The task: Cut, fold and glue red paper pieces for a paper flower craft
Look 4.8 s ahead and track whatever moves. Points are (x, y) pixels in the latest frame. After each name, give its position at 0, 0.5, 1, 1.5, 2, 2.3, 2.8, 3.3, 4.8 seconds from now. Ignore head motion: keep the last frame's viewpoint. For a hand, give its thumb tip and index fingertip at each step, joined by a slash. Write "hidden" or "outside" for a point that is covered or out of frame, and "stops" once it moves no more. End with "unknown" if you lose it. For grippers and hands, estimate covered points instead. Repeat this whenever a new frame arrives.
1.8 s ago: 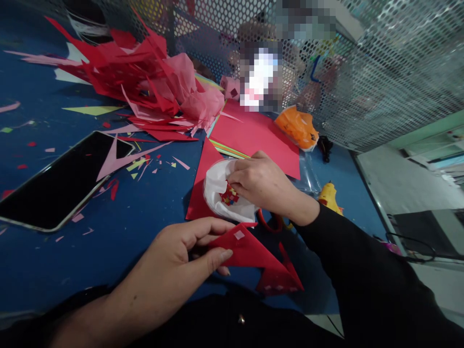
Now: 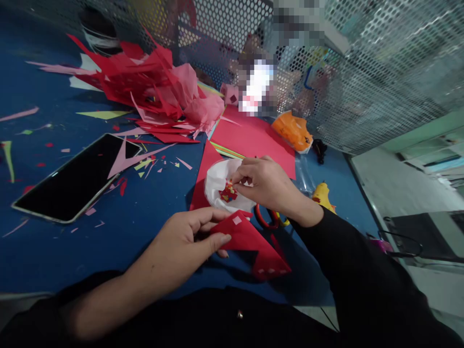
red paper cutout with pink squares: (252, 242) (250, 232) (257, 205) (269, 203) (261, 204) (259, 200) (259, 201) (262, 201) (252, 210)
small pink paper square: (229, 182) (239, 178) (271, 195) (273, 197) (264, 203) (256, 213) hidden hidden hidden
left hand: (234, 234)/(240, 223) (232, 227)/(234, 214) (245, 209)/(234, 188) (256, 203)/(235, 178) (252, 210)/(251, 210) (252, 213)/(251, 209) (251, 211)/(250, 213) (254, 214)/(252, 217) (252, 209)/(246, 209)
right hand: (237, 183)/(234, 187) (244, 179)/(239, 182) (278, 198)/(274, 201) (278, 201)/(274, 202) (272, 204)/(266, 207) (265, 210)/(256, 213) (269, 208)/(260, 206) (260, 211)/(257, 215) (263, 208)/(260, 213)

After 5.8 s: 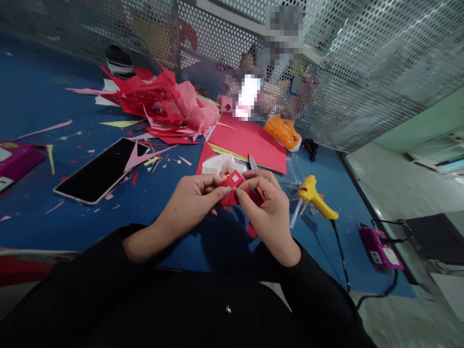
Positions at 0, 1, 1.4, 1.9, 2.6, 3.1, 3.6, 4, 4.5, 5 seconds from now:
red paper cutout with pink squares: (235, 189) (237, 197) (239, 197) (235, 200) (243, 196) (250, 187) (249, 185) (248, 180) (244, 174) (244, 174)
yellow hot glue gun: (315, 196) (315, 196) (315, 196) (315, 196) (315, 196) (315, 196) (315, 190) (379, 181) (255, 215) (252, 213)
small pink paper square: hidden (230, 187) (231, 187) (233, 186) (235, 185) (227, 173) (227, 172) (225, 170) (222, 166) (222, 168)
left hand: (235, 188)/(234, 193) (232, 184)/(231, 188) (232, 176)/(228, 193) (236, 185)/(224, 197) (239, 193)/(232, 196) (233, 186)/(226, 188) (232, 186)/(225, 188) (232, 184)/(224, 184) (228, 182)/(223, 181) (230, 183)/(226, 180)
right hand: (240, 188)/(239, 193) (243, 185)/(248, 175) (245, 189)/(244, 175) (243, 192)/(240, 178) (250, 185)/(250, 172) (317, 201)/(318, 188) (311, 202)/(310, 196) (343, 192)/(338, 188) (248, 223)/(246, 216) (246, 223)/(245, 218)

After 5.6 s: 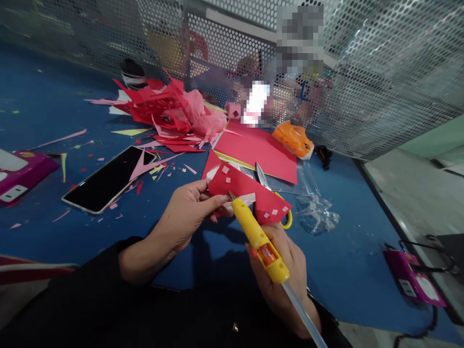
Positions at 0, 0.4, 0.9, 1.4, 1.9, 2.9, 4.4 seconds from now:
red paper cutout with pink squares: (251, 188) (251, 188) (251, 188) (251, 188) (247, 186) (230, 165) (178, 132)
yellow hot glue gun: (260, 240) (260, 239) (261, 238) (261, 239) (262, 238) (325, 201) (326, 205)
small pink paper square: (228, 180) (228, 179) (228, 180) (228, 179) (229, 180) (199, 160) (143, 141)
left hand: (235, 198)/(231, 192) (235, 198)/(231, 193) (235, 198)/(231, 192) (234, 198)/(231, 192) (233, 196)/(230, 192) (208, 182)/(207, 174) (165, 160)/(159, 149)
right hand: (253, 242)/(253, 240) (252, 242)/(253, 241) (252, 241)/(254, 240) (253, 241)/(255, 241) (254, 239)/(255, 236) (326, 212)/(323, 204) (235, 181)/(233, 188)

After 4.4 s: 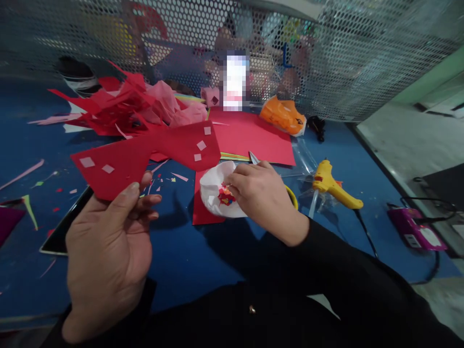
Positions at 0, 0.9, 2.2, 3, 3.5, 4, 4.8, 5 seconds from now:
red paper cutout with pink squares: (151, 145) (168, 151) (163, 150) stops
small pink paper square: (108, 168) (123, 172) stops
left hand: (144, 182)/(132, 172) (155, 188)/(147, 180) (153, 187)/(142, 177) (149, 189)/(140, 177) (149, 190)/(142, 183) (151, 189)/(143, 182) (150, 188)/(142, 181) (154, 185)/(144, 175)
right hand: (233, 181)/(232, 189) (230, 179)/(230, 187) (231, 175)/(228, 179) (234, 181)/(237, 190) (234, 182)/(236, 191) (234, 181)/(236, 190) (235, 175)/(233, 179) (239, 171)/(239, 174)

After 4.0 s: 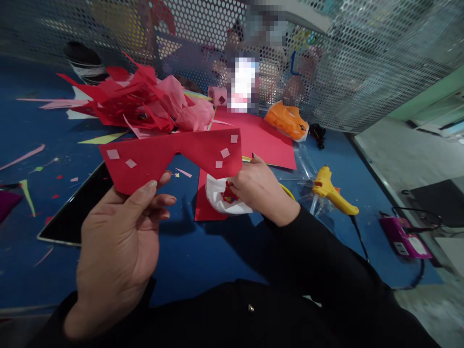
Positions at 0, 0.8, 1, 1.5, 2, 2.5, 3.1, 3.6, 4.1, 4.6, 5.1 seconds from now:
red paper cutout with pink squares: (175, 145) (175, 145) (175, 143) (222, 155) (251, 178) (249, 178) (250, 182) (245, 178) stops
small pink paper square: (131, 163) (130, 162) (131, 161) (184, 160) (230, 176) (241, 174) (241, 179) (234, 178) stops
small pink paper square: hidden hidden (244, 170) (277, 191) (267, 189) (265, 187) (265, 189) (248, 193) (237, 200) (239, 200) (247, 197)
left hand: (160, 181)/(153, 173) (159, 180)/(152, 172) (164, 177)/(154, 167) (209, 180)/(196, 173) (241, 196)/(233, 192) (234, 195)/(215, 188) (243, 207)/(244, 201) (244, 203)/(243, 199) (240, 202)/(240, 206) (237, 201)/(238, 204) (240, 204)/(241, 207)
right hand: (237, 181)/(238, 189) (239, 174)/(237, 178) (246, 170)/(245, 173) (286, 189)/(279, 195) (272, 186)/(270, 193) (268, 184)/(265, 189) (269, 186)/(267, 192) (255, 190)/(249, 194) (247, 198)/(239, 199) (247, 198)/(244, 199) (255, 195)/(253, 199)

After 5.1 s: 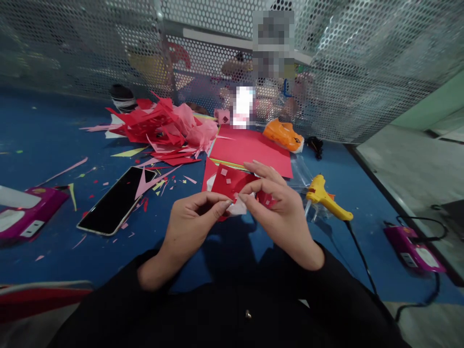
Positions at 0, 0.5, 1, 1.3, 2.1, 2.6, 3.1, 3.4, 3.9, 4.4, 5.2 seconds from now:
red paper cutout with pink squares: (239, 181) (241, 183) (238, 187) (236, 185) (236, 187) (240, 191) (237, 193) (234, 196) (234, 195) (228, 177) (235, 179)
small pink paper square: (228, 181) (232, 180) (229, 187) (227, 185) (227, 188) (228, 188) (225, 189) (220, 192) (221, 191) (197, 177) (204, 181)
small pink paper square: (236, 195) (246, 191) (242, 194) (232, 198) (232, 200) (230, 199) (227, 200) (222, 197) (212, 191) (203, 185) (212, 189)
left hand: (231, 201)/(233, 204) (232, 200)/(221, 197) (233, 201)/(233, 207) (232, 199)/(232, 202) (234, 201)/(232, 205) (231, 197)/(229, 203) (228, 193)/(227, 209) (232, 200)/(227, 210) (230, 198)/(227, 211) (211, 183)/(210, 191) (220, 190)/(215, 198)
right hand: (243, 193)/(241, 197) (252, 190)/(251, 194) (251, 192)/(249, 198) (239, 196)/(239, 201) (237, 198)/(237, 203) (250, 188)/(246, 181) (247, 192)/(244, 182) (244, 195)/(240, 186) (246, 194)/(241, 186) (279, 180)/(284, 167) (258, 199)/(266, 180)

